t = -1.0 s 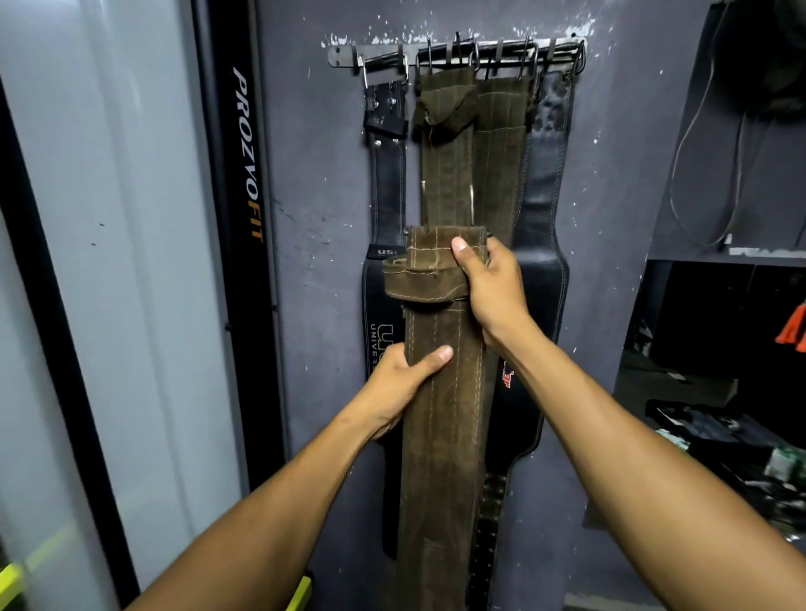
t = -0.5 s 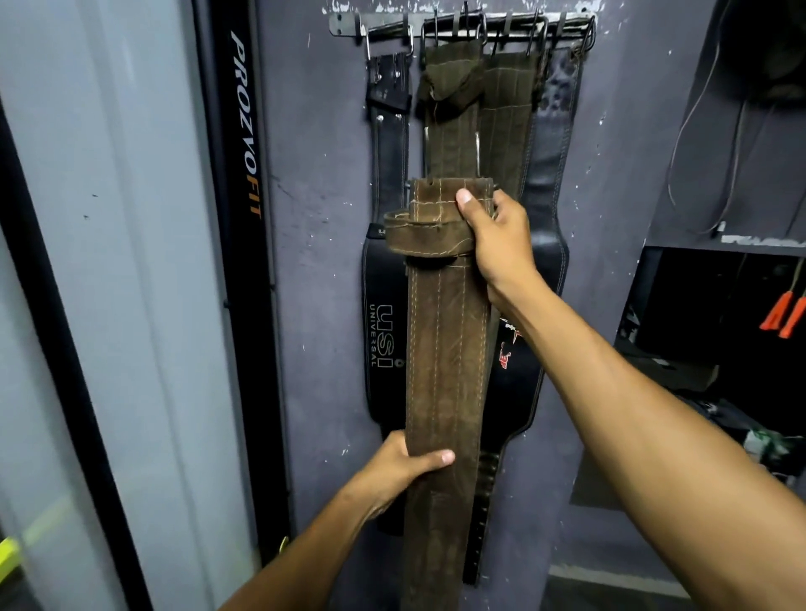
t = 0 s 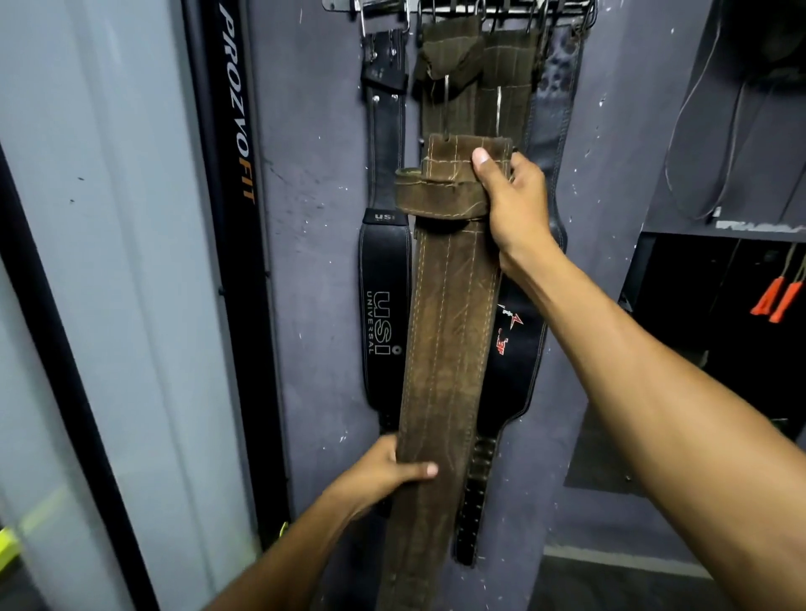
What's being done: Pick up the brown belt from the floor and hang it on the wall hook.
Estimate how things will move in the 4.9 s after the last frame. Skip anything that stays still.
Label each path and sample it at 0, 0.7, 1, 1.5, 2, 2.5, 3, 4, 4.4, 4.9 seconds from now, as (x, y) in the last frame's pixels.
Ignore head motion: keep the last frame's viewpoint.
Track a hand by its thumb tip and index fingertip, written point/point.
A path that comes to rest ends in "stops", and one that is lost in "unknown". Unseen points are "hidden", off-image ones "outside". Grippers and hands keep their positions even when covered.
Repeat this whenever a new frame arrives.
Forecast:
brown leather weightlifting belt: (438, 384) (439, 412) (436, 399) (424, 381) (435, 396) (402, 306) (351, 200) (351, 192) (348, 234) (355, 249)
left hand: (434, 471)/(437, 449) (415, 218)/(424, 229) (427, 198)/(434, 210) (412, 172)/(416, 186) (426, 203)/(433, 213) (376, 111)/(373, 154) outside/(320, 29) (337, 123)/(352, 128) (327, 142)/(343, 159) (338, 239)/(355, 243)
right hand: (472, 153)/(469, 171) (432, 340)/(433, 312) (437, 375)/(432, 364) (411, 486)/(409, 472) (456, 275)/(448, 264) (411, 135)/(416, 139) (349, 14)/(381, 0) (352, 98)/(373, 84) (360, 133)/(365, 165) (363, 224)/(357, 236)

